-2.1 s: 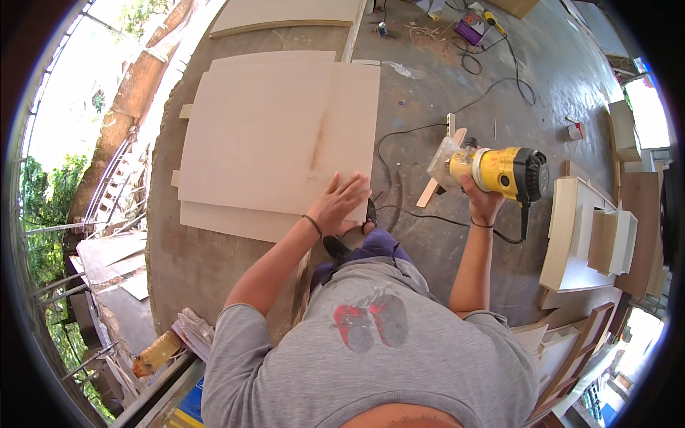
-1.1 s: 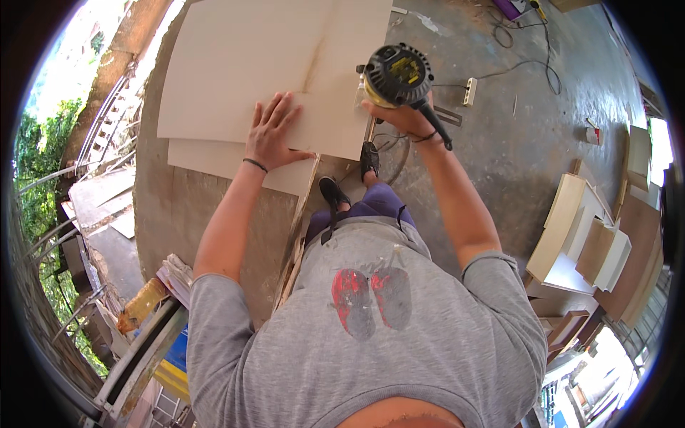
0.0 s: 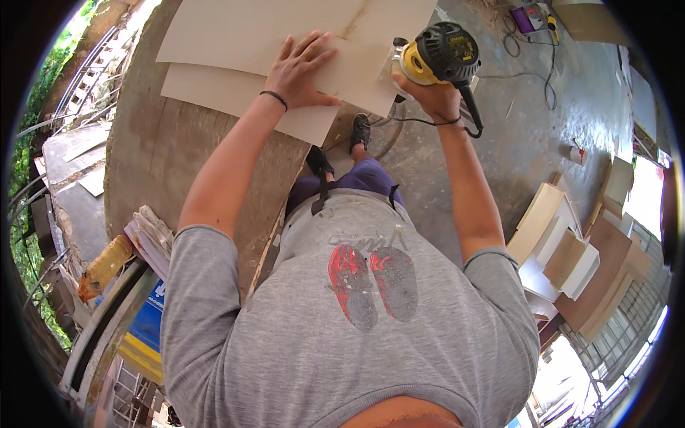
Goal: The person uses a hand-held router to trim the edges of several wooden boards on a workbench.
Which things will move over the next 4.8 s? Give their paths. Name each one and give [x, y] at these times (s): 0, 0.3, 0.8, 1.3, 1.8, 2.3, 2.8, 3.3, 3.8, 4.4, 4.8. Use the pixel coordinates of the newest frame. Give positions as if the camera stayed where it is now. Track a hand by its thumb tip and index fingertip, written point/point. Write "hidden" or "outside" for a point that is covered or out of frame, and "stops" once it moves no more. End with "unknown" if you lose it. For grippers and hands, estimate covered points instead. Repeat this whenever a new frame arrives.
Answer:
yellow and black hand-held router: [432, 58] [427, 76] [415, 104] [417, 147] [459, 148] [424, 59] [405, 122] [411, 124] [426, 86] [440, 43] [447, 19]
left hand: [334, 98]/[335, 49] [336, 98]/[337, 48] [338, 96]/[337, 46] [343, 93]/[338, 46] [368, 105]/[372, 71] [337, 58]/[326, 27] [343, 57]/[332, 26] [346, 51]/[329, 23] [346, 55]/[330, 27] [342, 58]/[328, 29] [339, 60]/[326, 31]
right hand: [392, 79]/[410, 56] [387, 96]/[402, 73] [375, 123]/[385, 101] [380, 156]/[396, 127] [415, 151]/[439, 125] [387, 81]/[397, 61] [369, 134]/[379, 109] [373, 137]/[396, 103] [381, 100]/[395, 73] [395, 62]/[411, 38] [406, 40]/[423, 19]

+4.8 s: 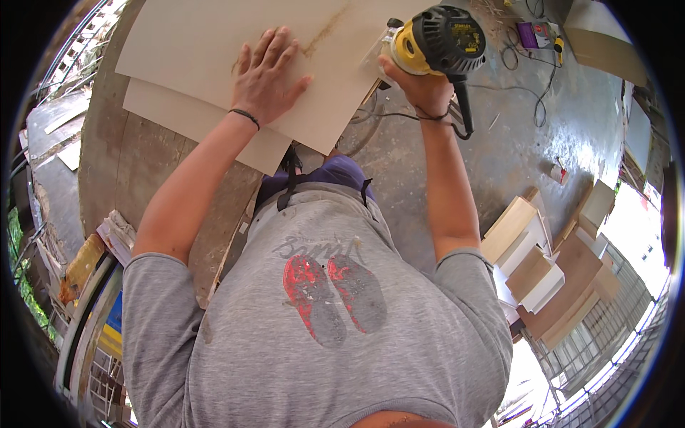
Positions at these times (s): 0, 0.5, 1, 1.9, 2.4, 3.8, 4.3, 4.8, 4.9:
yellow and black hand-held router: [433, 44] [453, 9] outside [521, 27] [494, 131] [450, 230] [384, 165] [363, 117] [363, 116]
large pale wooden board: [265, 45] [265, 45] [265, 45] [265, 45] [258, 20] [258, 50] [261, 44] stops
left hand: [304, 75]/[294, 41] [299, 80]/[290, 45] [293, 82]/[284, 48] [348, 91]/[350, 52] [404, 3]/outside [228, 190]/[212, 143] [238, 165]/[239, 106] [240, 152]/[246, 97] [241, 151]/[246, 95]
right hand: [379, 63]/[404, 40] [404, 24]/[429, 9] [419, 3]/outside [479, 20]/[496, 16] [451, 121]/[483, 103] [413, 216]/[453, 209] [338, 175]/[357, 153] [316, 140]/[331, 116] [315, 138]/[331, 115]

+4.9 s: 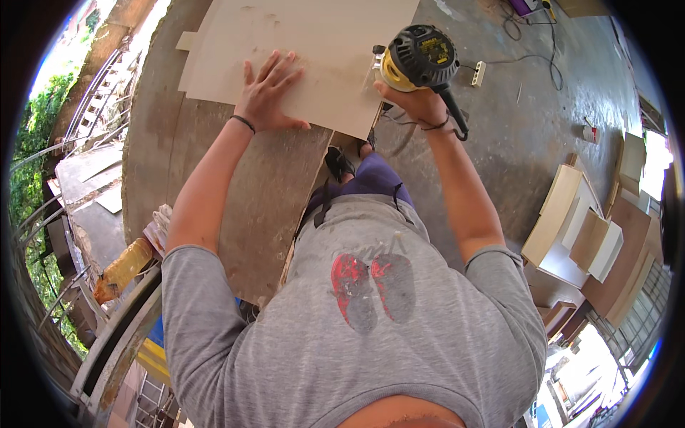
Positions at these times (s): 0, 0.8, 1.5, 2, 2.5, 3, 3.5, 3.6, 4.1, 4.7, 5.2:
yellow and black hand-held router: [415, 61] [408, 76] [410, 73] [408, 62] [422, 14] outside outside outside outside [509, 2] [523, 30]
left hand: [302, 125]/[303, 69] [305, 120]/[305, 65] [324, 95]/[305, 55] [339, 82]/[311, 49] [338, 86]/[310, 53] [333, 95]/[307, 59] unknown
right hand: [378, 87]/[387, 67] [368, 101]/[379, 77] [370, 99]/[382, 76] [371, 86]/[378, 65] [388, 41]/[397, 19] [401, 2]/outside outside outside outside [475, 2]/outside [477, 32]/[493, 13]

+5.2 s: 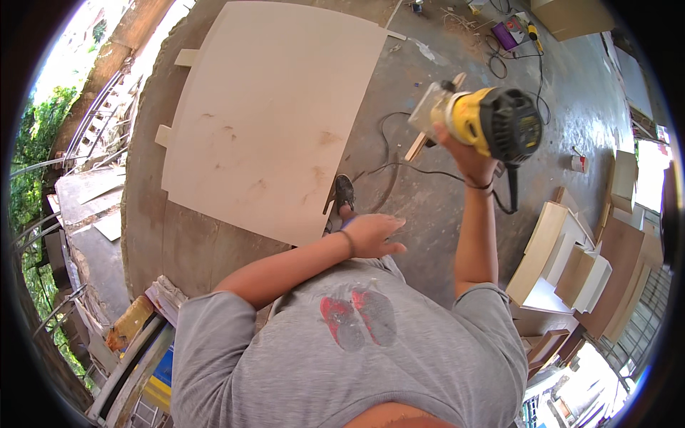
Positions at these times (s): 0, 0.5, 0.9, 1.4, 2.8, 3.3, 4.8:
yellow and black hand-held router: [484, 121] [369, 173] [391, 122] [409, 18] [368, 220] [356, 226] [342, 257]
left hand: [397, 232]/[395, 217] [280, 139]/[247, 120] [283, 145]/[251, 124] [284, 149]/[252, 125] [285, 229]/[275, 183] [289, 225]/[277, 179] [290, 219]/[278, 176]
right hand: [429, 131]/[449, 106] [352, 174]/[357, 149] [354, 142]/[361, 120] [380, 41]/[394, 21] [333, 235]/[338, 207] [320, 239]/[324, 214] [311, 266]/[313, 243]

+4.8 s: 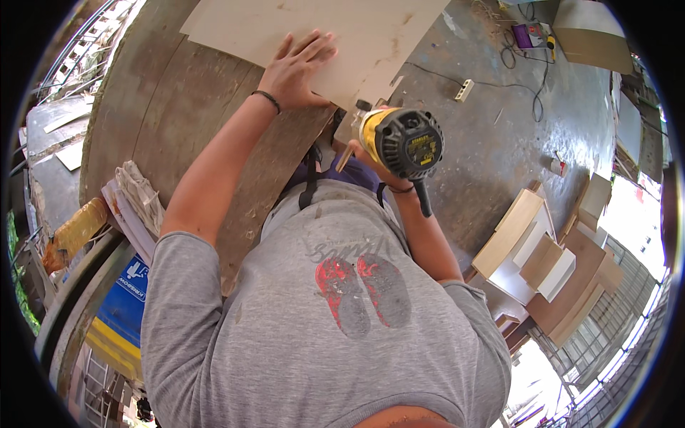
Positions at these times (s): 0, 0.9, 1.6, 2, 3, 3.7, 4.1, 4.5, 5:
yellow and black hand-held router: [398, 139] [417, 121] [432, 78] [441, 55] [413, 158] [509, 180] [510, 184] [504, 187] [492, 132]
large pale wooden board: [319, 26] [319, 26] [319, 26] [319, 26] [319, 26] [273, 30] [254, 28] [246, 33] [302, 12]
left hand: [326, 100]/[333, 49] [360, 62]/[335, 20] [359, 64]/[337, 20] [357, 63]/[336, 20] [376, 94]/[369, 51] [171, 106]/[178, 73] [343, 110]/[332, 61] [202, 53]/[159, 75] [269, 19]/[214, 22]
right hand: [350, 149]/[372, 114] [363, 127]/[387, 94] [381, 89]/[402, 64] [393, 69]/[411, 51] [371, 159]/[401, 135] [480, 162]/[510, 163] [481, 166]/[511, 167] [479, 172]/[507, 171] [457, 130]/[477, 116]

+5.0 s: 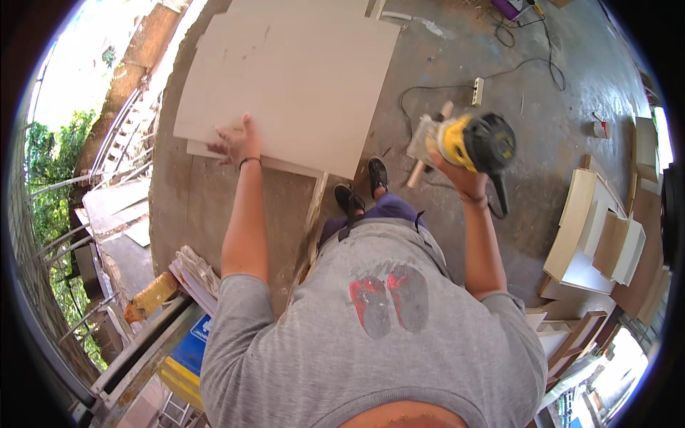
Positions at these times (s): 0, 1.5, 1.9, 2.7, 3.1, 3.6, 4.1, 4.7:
yellow and black hand-held router: [469, 142] [393, 150] [390, 177] [407, 165] [397, 164] [408, 107] [412, 70] [415, 26]
left hand: [253, 114]/[215, 129] [328, 156]/[313, 110] [329, 152]/[314, 106] [325, 113]/[299, 87] unknown
right hand: [431, 157]/[446, 133] [360, 171]/[365, 148] [360, 195]/[365, 174] [375, 182]/[381, 162] [374, 169]/[377, 149] [369, 132]/[374, 107] [376, 99]/[385, 74] [386, 53]/[399, 32]

